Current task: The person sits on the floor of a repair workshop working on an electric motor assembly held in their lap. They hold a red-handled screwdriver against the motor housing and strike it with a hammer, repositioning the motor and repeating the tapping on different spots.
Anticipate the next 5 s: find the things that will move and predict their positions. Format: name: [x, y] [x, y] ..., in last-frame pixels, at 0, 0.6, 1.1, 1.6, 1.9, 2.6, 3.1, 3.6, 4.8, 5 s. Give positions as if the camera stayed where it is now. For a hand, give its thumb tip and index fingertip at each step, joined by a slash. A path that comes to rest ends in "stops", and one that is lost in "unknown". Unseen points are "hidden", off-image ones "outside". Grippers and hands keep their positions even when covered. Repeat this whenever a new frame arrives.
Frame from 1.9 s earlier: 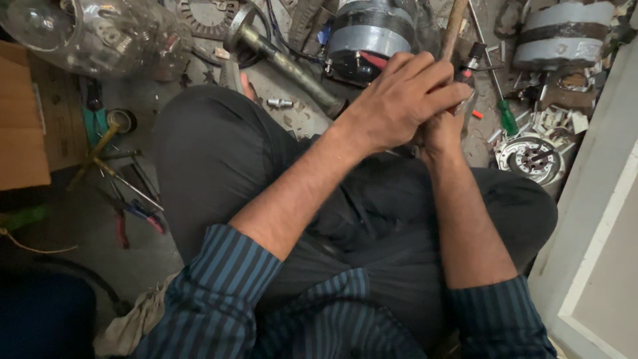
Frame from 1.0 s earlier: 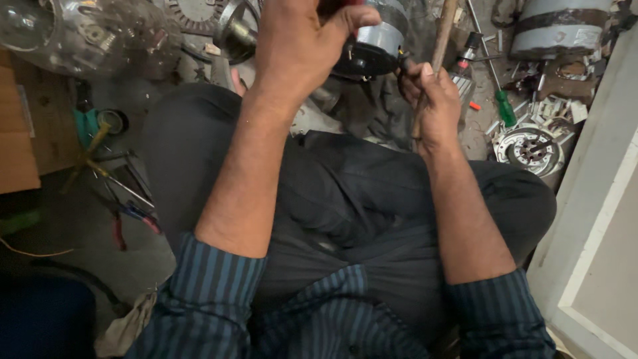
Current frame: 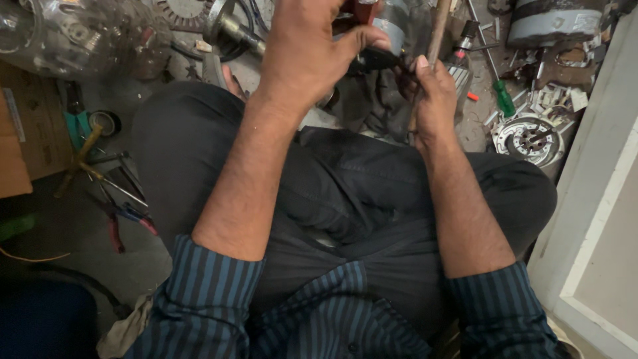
wooden-handled hammer: [441, 20] [444, 33] [443, 47] [520, 68] [503, 150] outside [502, 171] [513, 159] [471, 148] outside
red chisel-like tool: [363, 14] [400, 40] [407, 53] [418, 55] [421, 55] [435, 47] [417, 48] [427, 56] [425, 62] [432, 64]
left hand: [386, 40]/[368, 6] [410, 58]/[410, 13] [407, 70]/[417, 35] [417, 75]/[426, 43] [420, 75]/[429, 46] [430, 61]/[436, 38] [420, 62]/[426, 37] [429, 75]/[433, 46] [433, 84]/[434, 54] [432, 86]/[436, 58]
right hand: [423, 59]/[412, 70] [427, 62]/[415, 65] [427, 63]/[412, 62] [491, 99]/[475, 98] [454, 224]/[456, 194] [570, 279]/[548, 265] [460, 232]/[449, 233] [471, 225]/[456, 233] [444, 227]/[433, 233] [533, 268]/[509, 260]

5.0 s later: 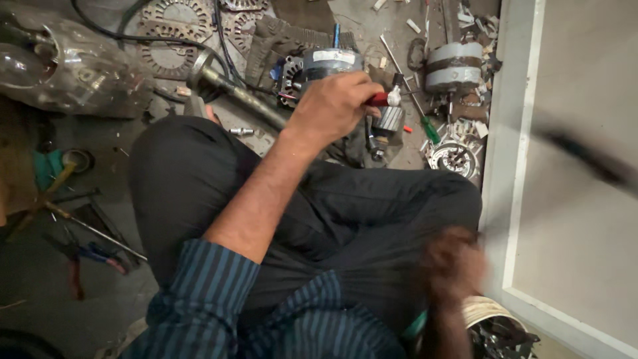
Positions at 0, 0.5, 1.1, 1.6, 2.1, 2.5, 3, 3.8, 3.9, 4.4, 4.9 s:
wooden-handled hammer: [533, 194] [357, 180] [526, 167] [515, 162] [506, 154] [505, 150] [494, 149] [398, 45] [392, 46] [391, 67] [381, 61]
red chisel-like tool: [377, 99] [368, 91] [309, 47] [362, 82] [379, 103] [380, 95] [283, 66] [305, 71] [304, 70] [309, 49] [311, 53]
grey electric motor with black end cap: [333, 68] [333, 68] [333, 68] [359, 92] [357, 87] [357, 80] [313, 73] [332, 75] [329, 75] [334, 67] [330, 58]
left hand: [378, 113]/[379, 95] [374, 107]/[374, 86] [319, 52]/[308, 27] [365, 107]/[363, 40] [384, 115]/[390, 64] [365, 94]/[369, 64] [280, 104]/[281, 31] [312, 106]/[306, 40] [311, 107]/[303, 41] [321, 97]/[310, 37] [306, 92]/[317, 23]
right hand: [466, 237]/[450, 236] [389, 206]/[380, 217] [475, 212]/[454, 213] [478, 203]/[456, 203] [471, 197]/[451, 200] [474, 190]/[453, 192] [463, 189]/[443, 193] [384, 81]/[366, 79] [377, 82]/[356, 81] [380, 82]/[368, 88] [372, 90]/[362, 90]

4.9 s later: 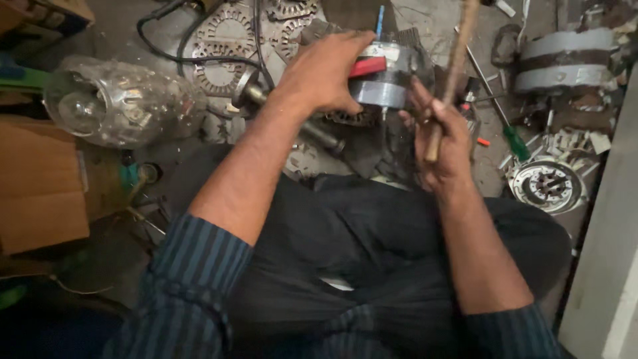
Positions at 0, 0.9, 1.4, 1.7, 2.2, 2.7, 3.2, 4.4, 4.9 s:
wooden-handled hammer: [455, 70] [480, 61] [472, 96] [449, 105] [444, 129] [447, 121] [409, 141] [450, 161] [445, 164]
red chisel-like tool: [364, 67] [318, 42] [331, 125] [350, 176] [353, 181] [348, 178] stops
grey electric motor with black end cap: [383, 77] [380, 98] stops
left hand: [357, 112]/[372, 32] [345, 59]/[326, 25] [347, 112]/[348, 118] [364, 139]/[367, 146] [373, 164]/[365, 152] [366, 163]/[354, 144] stops
right hand: [439, 105]/[426, 106] [450, 94]/[434, 91] [431, 66]/[419, 72] [431, 119]/[421, 120] [428, 140]/[426, 144] [417, 173]/[420, 165] [402, 180]/[406, 178] [423, 197]/[415, 208] [415, 203]/[409, 210]

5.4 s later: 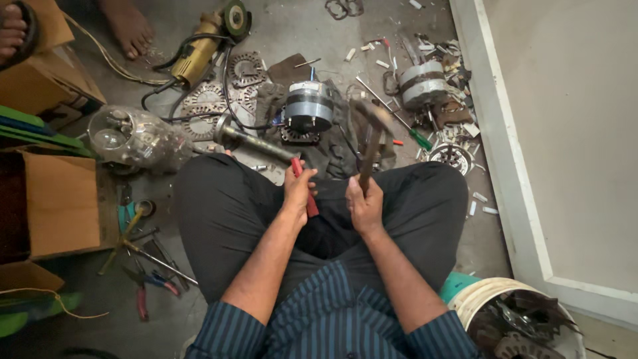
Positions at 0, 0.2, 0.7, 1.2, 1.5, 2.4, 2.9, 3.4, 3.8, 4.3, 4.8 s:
wooden-handled hammer: [370, 152] [338, 146] [334, 152] [355, 144] [344, 152] [401, 142] [340, 150] [325, 164] [334, 163] [353, 164] [369, 130]
grey electric motor with black end cap: [309, 106] [309, 106] [317, 102] [348, 103] stops
left hand: [313, 171]/[304, 161] [313, 170]/[303, 161] [298, 158]/[298, 158] [311, 168]/[303, 159] [312, 169]/[302, 160] [311, 169]/[302, 161] [312, 165]/[303, 157] stops
right hand: [352, 181]/[351, 192] [335, 182]/[336, 192] [335, 182]/[340, 190] [346, 174]/[347, 179] [342, 179]/[341, 180] [368, 171]/[368, 178] [338, 175]/[333, 180] [325, 186]/[321, 185] [336, 177]/[325, 177] [362, 163]/[348, 169] [336, 188]/[340, 182]

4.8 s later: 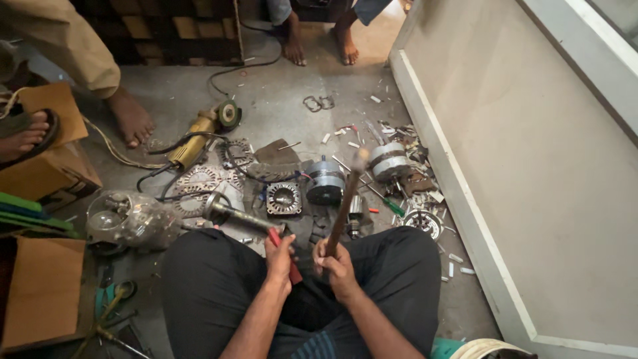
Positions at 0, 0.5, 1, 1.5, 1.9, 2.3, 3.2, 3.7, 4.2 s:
wooden-handled hammer: [345, 204] [384, 268] [350, 223] [358, 202] [364, 200] [375, 312] [382, 312] [344, 205] [414, 290]
left hand: [293, 236]/[282, 230] [297, 240]/[289, 232] [297, 242]/[289, 233] [298, 242]/[289, 233] [300, 243]/[291, 235] stops
right hand: [319, 260]/[323, 254] [319, 256]/[329, 270] [333, 248]/[332, 247] [335, 238]/[335, 245] [346, 243]/[345, 245] [347, 249]/[348, 245] [340, 246]/[339, 256] [336, 235]/[338, 250] [348, 236]/[350, 251]

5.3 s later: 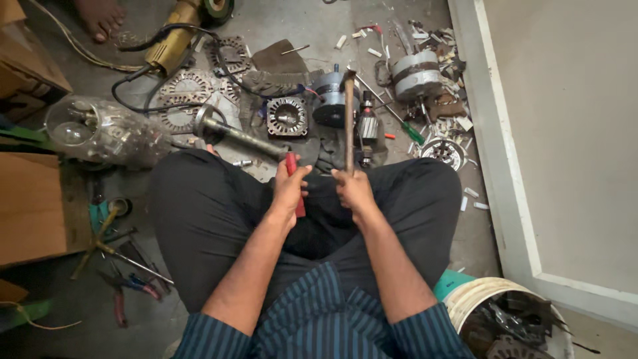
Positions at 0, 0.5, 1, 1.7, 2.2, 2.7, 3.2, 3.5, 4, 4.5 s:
wooden-handled hammer: [349, 125] [392, 265] [374, 113] [364, 129] [454, 188] [357, 117] [412, 233] [356, 118] [458, 225] [417, 117]
right hand: [336, 170]/[342, 182] [357, 181]/[362, 192] [345, 165]/[350, 178] [342, 159]/[344, 171] [382, 178]/[378, 168] [354, 155]/[349, 168] [371, 174]/[375, 166] [354, 155]/[353, 169] [389, 188]/[387, 172] [385, 161]/[375, 161]

